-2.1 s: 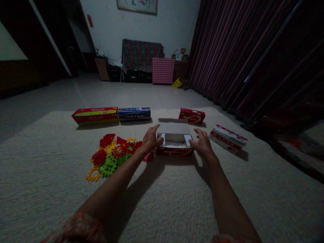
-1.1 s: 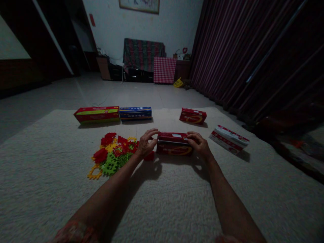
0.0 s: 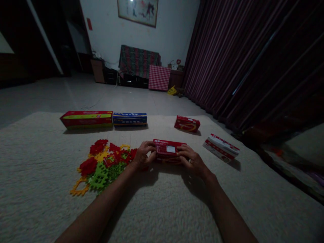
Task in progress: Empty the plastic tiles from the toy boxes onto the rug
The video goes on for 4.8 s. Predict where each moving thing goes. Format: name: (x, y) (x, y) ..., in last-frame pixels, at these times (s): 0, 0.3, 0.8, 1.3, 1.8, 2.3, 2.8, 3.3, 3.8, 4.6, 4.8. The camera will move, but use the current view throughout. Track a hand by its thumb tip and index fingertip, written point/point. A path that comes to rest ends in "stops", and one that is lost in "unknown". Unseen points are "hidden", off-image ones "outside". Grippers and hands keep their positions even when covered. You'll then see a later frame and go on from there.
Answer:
dark red cardboard box: (170, 151) (165, 149) (163, 125) (163, 121) stops
blue cardboard box: (130, 119) (130, 119) (130, 119) (130, 119) (130, 119) (131, 119) (130, 120) (131, 123) (147, 134) (155, 144) (156, 148)
left hand: (155, 151)/(157, 152) (151, 146)/(153, 147) (134, 135)/(136, 136) (129, 134)/(131, 136) (112, 121)/(116, 115) (120, 123)/(122, 119) (126, 122)/(128, 117) (124, 129)/(128, 126) (145, 172)/(149, 159) (127, 187)/(130, 175) (115, 181)/(116, 178)
right hand: (181, 157)/(176, 157) (173, 159)/(172, 152) (166, 128)/(164, 122) (167, 123)/(163, 118) (145, 121)/(141, 115) (143, 123)/(140, 115) (140, 125)/(139, 120) (141, 127)/(140, 119) (161, 141)/(158, 130) (169, 153)/(167, 142) (171, 158)/(168, 145)

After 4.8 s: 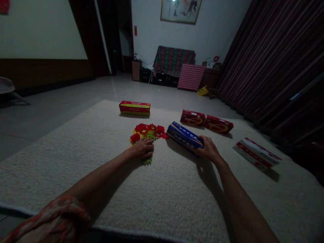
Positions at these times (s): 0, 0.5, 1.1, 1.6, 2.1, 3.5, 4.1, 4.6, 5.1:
blue cardboard box: (185, 138) (185, 145) (186, 145) (186, 145) (186, 145) (185, 142) (188, 143) (186, 143) (176, 131)
bunch of light blue tiles: hidden hidden hidden hidden hidden (184, 146) (184, 146) (184, 146) (174, 137)
left hand: (153, 154)/(153, 152) (167, 137)/(170, 135) (167, 143)/(169, 138) (168, 143)/(170, 137) (167, 141)/(171, 137) (173, 130)/(174, 129) (162, 133)/(165, 131) (166, 137)/(168, 134) (155, 130)/(157, 121)
right hand: (198, 148)/(196, 138) (199, 147)/(197, 144) (199, 151)/(197, 143) (199, 148)/(199, 147) (201, 144)/(198, 143) (194, 144)/(191, 140) (209, 146)/(207, 144) (206, 149)/(202, 140) (193, 139)/(192, 129)

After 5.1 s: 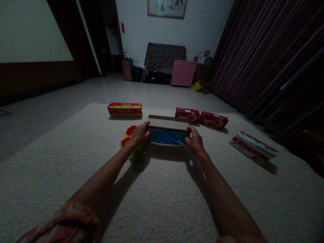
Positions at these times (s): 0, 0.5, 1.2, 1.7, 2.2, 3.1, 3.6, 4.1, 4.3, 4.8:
blue cardboard box: (168, 132) (157, 128) (153, 120) (154, 121) (164, 123) (162, 130) (164, 126) (194, 143) (198, 147) (196, 152)
bunch of light blue tiles: (168, 138) (155, 133) (152, 141) (152, 150) stops
left hand: (147, 131)/(149, 122) (134, 128)/(138, 119) (132, 119)/(133, 113) (133, 117)/(136, 110) (144, 118)/(149, 112) (143, 121)/(148, 115) (143, 121)/(146, 115) unknown
right hand: (188, 137)/(186, 127) (176, 134)/(176, 129) (171, 127)/(172, 124) (171, 125)/(171, 121) (178, 127)/(176, 128) (174, 129)/(171, 127) (186, 127)/(184, 123) (216, 138)/(216, 138) (220, 145)/(221, 143) (229, 144)/(226, 144)

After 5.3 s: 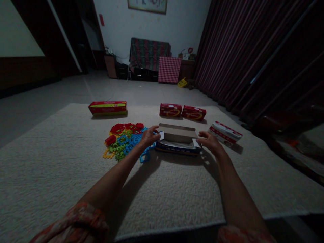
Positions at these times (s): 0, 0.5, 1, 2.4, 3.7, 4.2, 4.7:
blue cardboard box: (177, 142) (178, 142) (178, 144) (175, 144) (142, 109) stops
long red and yellow-green box: (108, 108) (108, 108) (108, 108) (108, 108) (111, 108) (111, 108) (124, 106)
left hand: (159, 135)/(159, 127) (158, 136)/(157, 123) (156, 137)/(158, 128) (158, 141)/(160, 141) (94, 111)/(93, 108) (95, 106)/(94, 106) (99, 102)/(98, 100)
right hand: (197, 139)/(197, 133) (196, 136)/(200, 128) (197, 137)/(197, 139) (189, 149)/(191, 148) (151, 109)/(150, 107) (124, 111)/(123, 107) (140, 110)/(144, 105)

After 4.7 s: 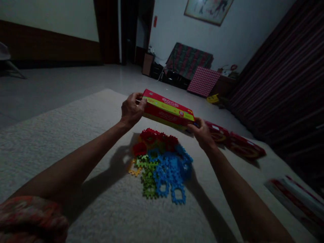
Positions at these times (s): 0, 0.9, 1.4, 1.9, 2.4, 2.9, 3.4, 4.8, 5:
long red and yellow-green box: (168, 112) (250, 239) (214, 201) (211, 198) (210, 195) (214, 200) (222, 202) (202, 165) (196, 150)
bunch of dark purple tiles: hidden hidden hidden hidden hidden hidden (193, 180) (189, 167) (183, 156)
left hand: (145, 100)/(143, 97) (187, 196)/(191, 191) (168, 170)/(169, 166) (171, 172)/(175, 159) (170, 175)/(174, 152) (170, 177)/(174, 146) (171, 142)/(171, 147) unknown
right hand: (188, 125)/(191, 119) (260, 229)/(266, 217) (234, 199)/(235, 191) (220, 195)/(217, 182) (223, 197)/(213, 181) (233, 180)/(223, 172) (271, 178)/(257, 178) (229, 173)/(233, 156) (217, 161)/(224, 143)

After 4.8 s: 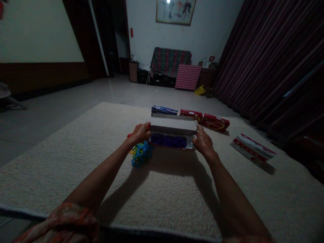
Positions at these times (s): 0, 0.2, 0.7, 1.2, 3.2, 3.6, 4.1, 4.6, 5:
long red and yellow-green box: (172, 134) (165, 126) (154, 122) (151, 122) (201, 153) (203, 156) (202, 159) stops
bunch of dark purple tiles: (169, 140) (161, 133) (151, 131) (148, 132) (147, 142) stops
right hand: (195, 138)/(197, 127) (186, 133)/(190, 120) (173, 132)/(178, 119) (170, 131)/(174, 122) (242, 140)/(229, 141) (250, 150)/(234, 148) (233, 157)/(230, 151) (232, 168)/(225, 158) (227, 163)/(225, 155)

